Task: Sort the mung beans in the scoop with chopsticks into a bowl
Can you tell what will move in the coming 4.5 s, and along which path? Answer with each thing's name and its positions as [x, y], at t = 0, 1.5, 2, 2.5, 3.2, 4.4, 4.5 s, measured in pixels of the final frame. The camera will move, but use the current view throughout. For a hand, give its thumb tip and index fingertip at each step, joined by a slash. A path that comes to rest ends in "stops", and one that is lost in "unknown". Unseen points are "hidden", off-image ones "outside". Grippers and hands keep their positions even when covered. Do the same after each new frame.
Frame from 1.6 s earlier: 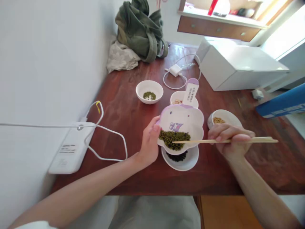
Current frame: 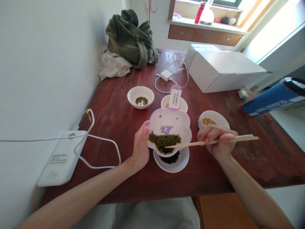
pair of wooden chopsticks: [212, 142] [207, 141] [206, 141] [205, 141] [206, 143] [200, 143] [200, 143]
right hand: [230, 137]/[206, 146] [224, 132]/[203, 144] [221, 132]/[202, 145] [221, 132]/[202, 144] [221, 134]/[202, 145] [205, 140]/[197, 145] [206, 140]/[197, 144]

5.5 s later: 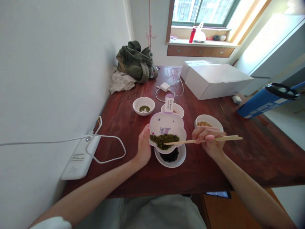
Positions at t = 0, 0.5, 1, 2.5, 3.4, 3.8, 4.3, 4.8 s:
right hand: [208, 138]/[197, 145] [205, 135]/[195, 144] [204, 136]/[194, 143] [217, 136]/[203, 144] [211, 135]/[199, 144] [210, 136]/[199, 144] [207, 132]/[198, 142] [208, 128]/[197, 141]

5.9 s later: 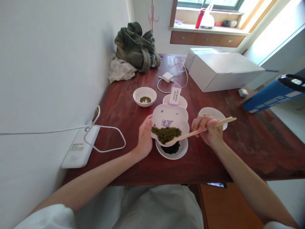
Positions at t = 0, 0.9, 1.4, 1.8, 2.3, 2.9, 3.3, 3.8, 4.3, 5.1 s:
pair of wooden chopsticks: [201, 130] [202, 130] [203, 130] [203, 131] [204, 131] [206, 131] [203, 133] [202, 132] [206, 131] [208, 133]
right hand: [213, 122]/[199, 133] [206, 122]/[199, 132] [208, 122]/[199, 133] [207, 125]/[198, 135] [213, 123]/[202, 134] [210, 128]/[200, 134] [209, 130]/[199, 137] [206, 128]/[198, 135] [213, 126]/[201, 135] [215, 130]/[202, 137]

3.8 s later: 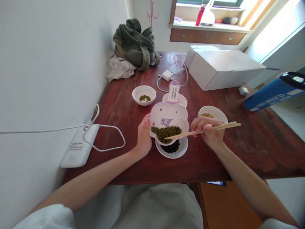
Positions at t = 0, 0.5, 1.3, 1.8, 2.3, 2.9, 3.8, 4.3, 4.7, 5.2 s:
pair of wooden chopsticks: [203, 131] [206, 129] [208, 132] [205, 132] [210, 132] [207, 131] stops
right hand: [207, 127]/[198, 134] [214, 124]/[202, 133] [215, 129]/[202, 136] [207, 131]/[197, 136] [220, 129]/[205, 137] [211, 129]/[200, 135] [211, 131]/[200, 137] [207, 133]/[200, 138] [211, 131]/[202, 137] [210, 131]/[201, 137]

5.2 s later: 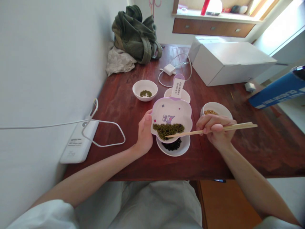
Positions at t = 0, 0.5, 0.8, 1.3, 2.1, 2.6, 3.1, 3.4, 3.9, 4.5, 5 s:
pair of wooden chopsticks: [212, 130] [212, 130] [211, 131] [212, 131] [212, 131] [212, 131] [213, 131] [213, 131] [215, 130] [223, 131] [226, 130]
right hand: [216, 129]/[205, 135] [215, 130]/[205, 135] [213, 131]/[204, 136] [217, 131]/[206, 135] [217, 130]/[206, 135] [218, 130]/[206, 135] [220, 129]/[207, 135] [221, 129]/[207, 135] [228, 125]/[209, 134] [231, 129]/[213, 135] [211, 122]/[205, 134]

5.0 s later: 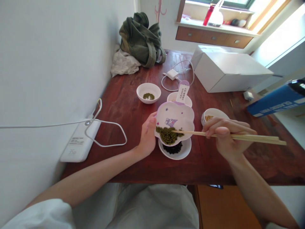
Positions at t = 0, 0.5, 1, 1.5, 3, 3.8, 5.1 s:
pair of wooden chopsticks: [228, 136] [233, 132] [241, 140] [235, 158] [214, 127] [207, 130] [208, 131]
right hand: [214, 127]/[207, 139] [220, 121]/[213, 134] [227, 126]/[221, 138] [216, 151]/[213, 156] [223, 118]/[208, 132] [219, 121]/[204, 133] [215, 127]/[203, 134]

